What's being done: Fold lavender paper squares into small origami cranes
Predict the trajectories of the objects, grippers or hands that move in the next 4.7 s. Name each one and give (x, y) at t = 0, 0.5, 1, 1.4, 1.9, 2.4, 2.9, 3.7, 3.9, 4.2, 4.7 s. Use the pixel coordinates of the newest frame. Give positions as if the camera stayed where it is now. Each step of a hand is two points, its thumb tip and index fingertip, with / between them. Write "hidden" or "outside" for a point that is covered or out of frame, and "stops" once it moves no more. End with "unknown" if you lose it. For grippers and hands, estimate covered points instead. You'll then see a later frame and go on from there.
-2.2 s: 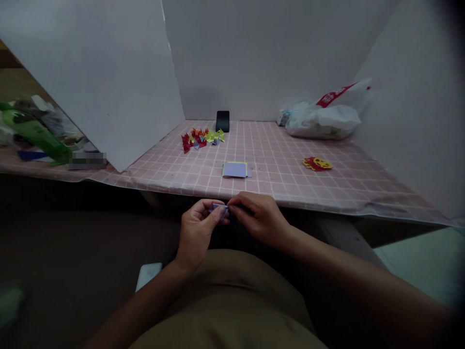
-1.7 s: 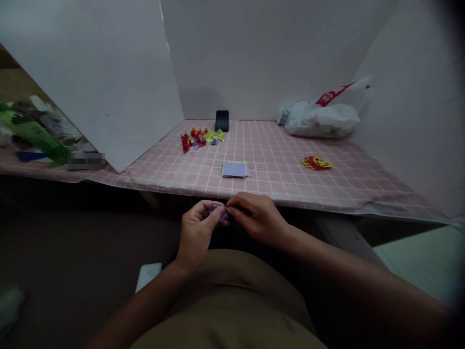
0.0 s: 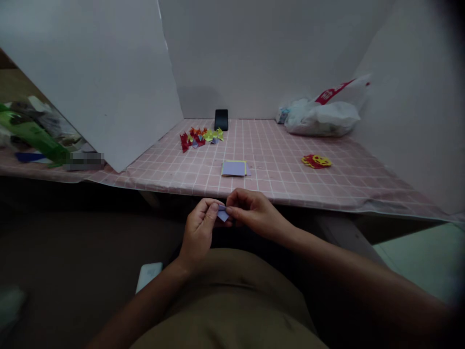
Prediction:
small folded lavender paper: (222, 212) (223, 215) (224, 216) (224, 214) (228, 216) (226, 211) (226, 217) (225, 227) (226, 231) (226, 233) (229, 227)
left hand: (220, 203)/(224, 209) (221, 203)/(222, 213) (225, 205)/(223, 212) (224, 205)/(222, 209) (229, 211)/(226, 211) (225, 209)/(223, 210) (225, 208)/(225, 209) (228, 215)/(224, 207) (230, 218)/(225, 209) (230, 222)/(227, 214) (230, 224)/(225, 216)
right hand: (224, 211)/(228, 212) (225, 212)/(228, 214) (225, 212)/(229, 215) (227, 209)/(228, 210) (227, 210)/(228, 211) (227, 209)/(229, 215) (229, 211)/(229, 219) (232, 221)/(231, 221) (232, 227)/(233, 225) (232, 231)/(235, 227) (232, 224)/(233, 217)

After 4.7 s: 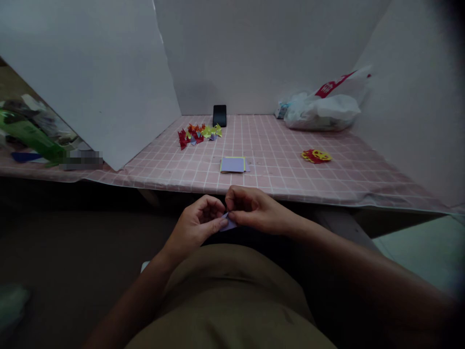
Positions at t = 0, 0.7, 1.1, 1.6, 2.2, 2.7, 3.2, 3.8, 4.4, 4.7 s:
small folded lavender paper: (228, 223) (225, 220) (225, 221) (225, 223) (227, 219) (228, 217) (223, 208) stops
left hand: (229, 220)/(224, 212) (226, 209)/(225, 210) (227, 211)/(224, 212) (228, 211)/(225, 215) (225, 211)/(224, 219) (225, 212)/(220, 222) (217, 207)/(216, 214) (221, 211)/(221, 211) stops
right hand: (231, 219)/(232, 213) (230, 211)/(229, 212) (230, 210)/(230, 214) (226, 213)/(226, 213) (229, 210)/(226, 211) (231, 207)/(229, 209) (227, 205)/(224, 202) (226, 206)/(227, 206) (226, 208)/(223, 209) (226, 209)/(221, 210)

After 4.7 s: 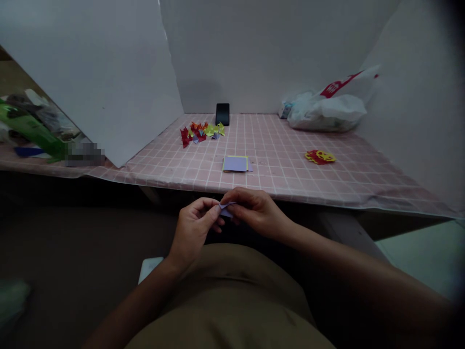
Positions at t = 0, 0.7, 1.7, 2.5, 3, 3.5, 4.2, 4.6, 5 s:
right hand: (228, 208)/(223, 209) (227, 208)/(222, 212) (225, 206)/(230, 209) (228, 208)/(225, 212) (228, 206)/(224, 213) (228, 205)/(229, 213) (230, 202)/(232, 210) (230, 201)/(231, 208) (231, 200)/(234, 202)

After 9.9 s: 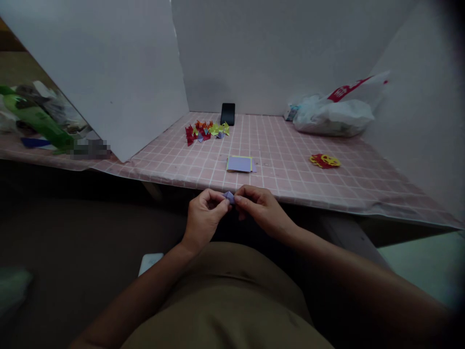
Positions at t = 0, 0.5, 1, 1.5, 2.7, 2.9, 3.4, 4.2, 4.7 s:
small folded lavender paper: (229, 198) (229, 200) (227, 197) (226, 196) (229, 203) (230, 201) (233, 207) (229, 200) (229, 201)
left hand: (230, 200)/(226, 203) (231, 203)/(226, 206) (226, 200)/(223, 204) (225, 199)/(221, 202) (231, 200)/(229, 212) (233, 201)/(233, 207) (235, 204)/(235, 211) (230, 201)/(230, 206) (232, 202)/(230, 206)

